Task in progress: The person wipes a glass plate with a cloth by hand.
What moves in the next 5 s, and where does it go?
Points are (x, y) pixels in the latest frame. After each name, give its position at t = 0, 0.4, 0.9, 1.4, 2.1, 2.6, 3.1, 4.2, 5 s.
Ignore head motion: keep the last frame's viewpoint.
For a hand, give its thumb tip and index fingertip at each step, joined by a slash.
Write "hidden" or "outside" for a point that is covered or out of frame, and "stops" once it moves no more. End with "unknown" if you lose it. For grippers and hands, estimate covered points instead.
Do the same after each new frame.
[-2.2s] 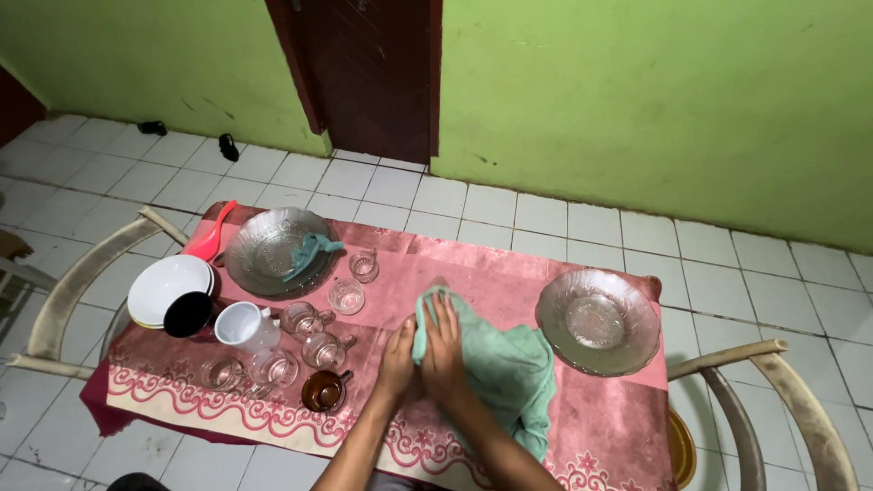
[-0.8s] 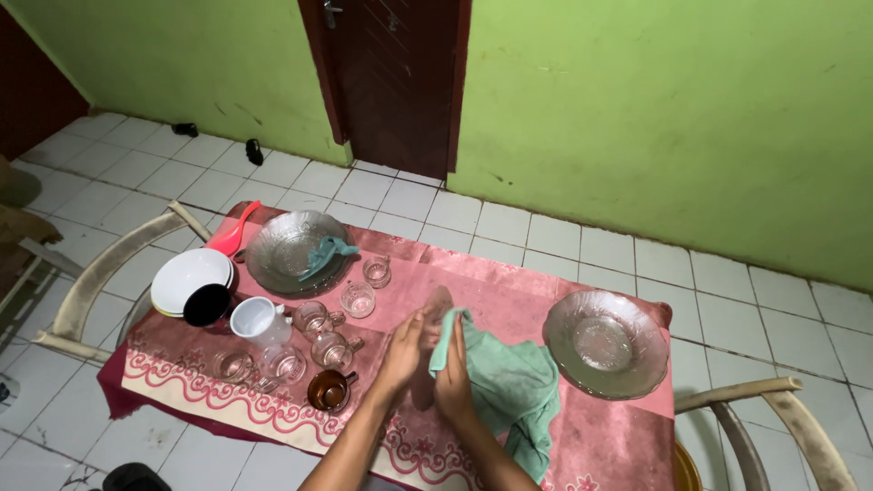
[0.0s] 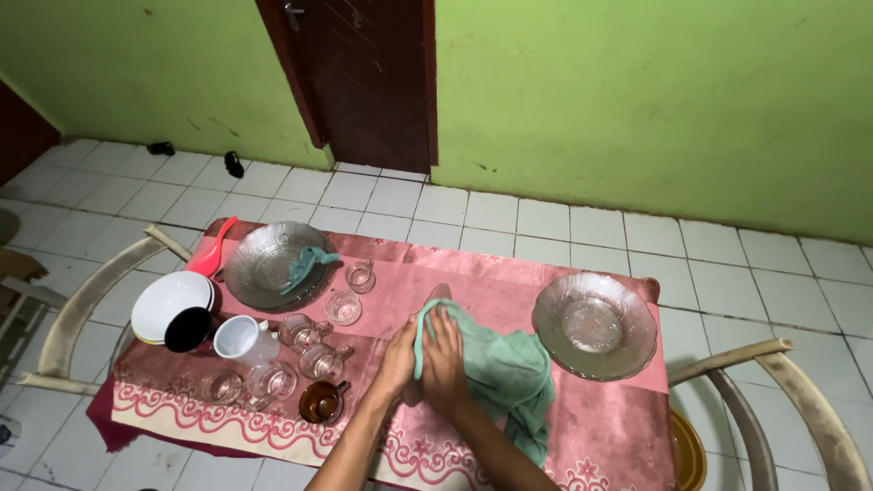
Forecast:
clear glass plate: (426, 344) (418, 352) (413, 348) (405, 348) (413, 351) (409, 349) (409, 344) (415, 351) (412, 350)
left hand: (410, 321)/(425, 310) (392, 323)/(413, 312) (396, 322)/(411, 310) (396, 321)/(409, 311) (404, 332)/(422, 317) (389, 323)/(409, 317) (392, 315)/(403, 306) (401, 327)/(419, 319) (397, 330)/(411, 315)
right hand: (428, 352)/(423, 323) (439, 376)/(441, 345) (423, 332)/(426, 300) (408, 338)/(406, 305) (417, 339)/(423, 300) (421, 360)/(435, 327) (420, 345)/(429, 312) (420, 362)/(436, 325) (414, 351)/(421, 316)

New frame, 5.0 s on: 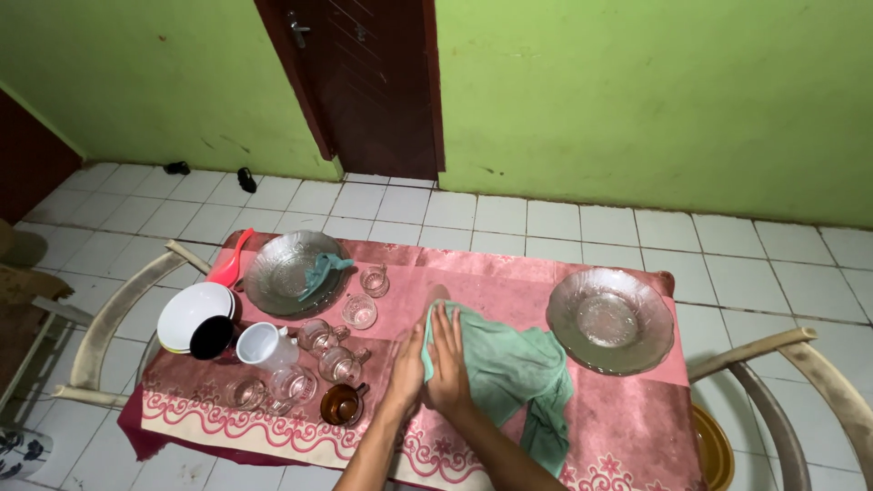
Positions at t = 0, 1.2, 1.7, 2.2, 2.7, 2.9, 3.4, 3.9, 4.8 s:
clear glass plate: (430, 346) (440, 340) (444, 332) (456, 335) (448, 342) (449, 344) (462, 306) (436, 314) (430, 315)
large light green cloth: (510, 368) (520, 369) (500, 376) (520, 368) (532, 378) (532, 379) (520, 373) (525, 372) (509, 374)
left hand: (415, 327)/(428, 313) (423, 319)/(435, 313) (425, 308)/(431, 300) (423, 312)/(438, 307) (424, 313)/(437, 308) (429, 317)/(440, 313) (432, 309)/(416, 285) (447, 318)/(425, 287) (415, 303)/(410, 283)
right hand: (432, 347)/(438, 312) (462, 314)/(442, 310) (511, 326)/(503, 333) (549, 326)/(546, 308) (498, 338)/(499, 321) (486, 342)/(482, 333) (517, 319)/(508, 312) (465, 349)/(456, 343) (430, 382)/(430, 355)

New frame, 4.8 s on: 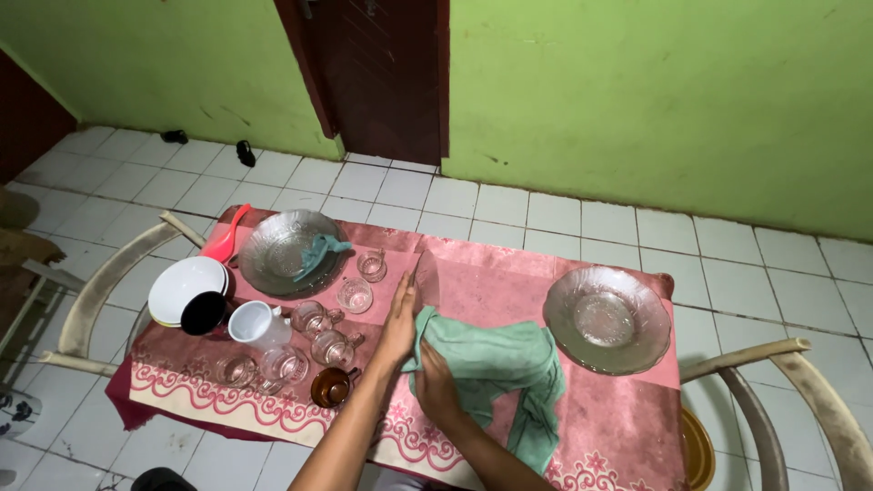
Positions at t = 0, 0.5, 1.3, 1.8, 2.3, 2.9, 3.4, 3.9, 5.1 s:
left hand: (410, 290)/(406, 270) (426, 297)/(418, 272) (417, 303)/(399, 280) (415, 293)/(400, 272) (412, 290)/(400, 272) (433, 307)/(413, 275) (437, 308)/(412, 272) (438, 315)/(414, 276) (443, 316)/(427, 283)
right hand: (420, 370)/(421, 343) (420, 378)/(425, 350) (423, 371)/(423, 346) (435, 372)/(426, 340) (432, 370)/(428, 342) (438, 371)/(436, 337) stops

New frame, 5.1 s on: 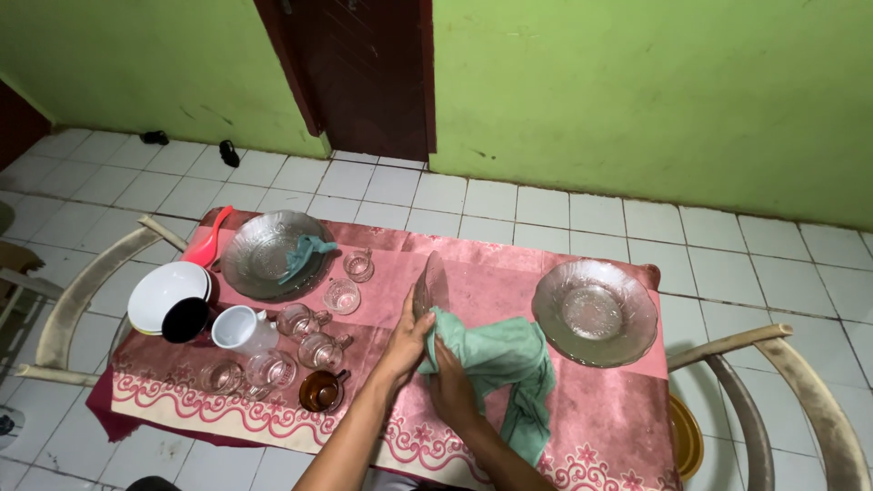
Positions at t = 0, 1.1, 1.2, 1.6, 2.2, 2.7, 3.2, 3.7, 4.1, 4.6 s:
clear glass plate: (431, 300) (424, 306) (426, 305) (425, 305) (429, 305) (422, 303) (429, 310) (426, 310) (418, 315) (355, 306)
left hand: (433, 317)/(417, 284) (420, 311)/(416, 293) (420, 311)/(420, 295) (431, 329)/(409, 296) (427, 321)/(417, 294) (428, 329)/(393, 290) (430, 336)/(407, 291) (425, 326)/(397, 286) (401, 328)/(391, 295) (326, 310)/(338, 282)
right hand: (435, 369)/(433, 337) (430, 375)/(423, 341) (426, 373)/(420, 340) (432, 365)/(427, 347) (421, 380)/(421, 348) (427, 374)/(422, 342) (432, 329)/(416, 319) (439, 360)/(429, 361) (412, 320)/(418, 298) (416, 331)/(429, 315)

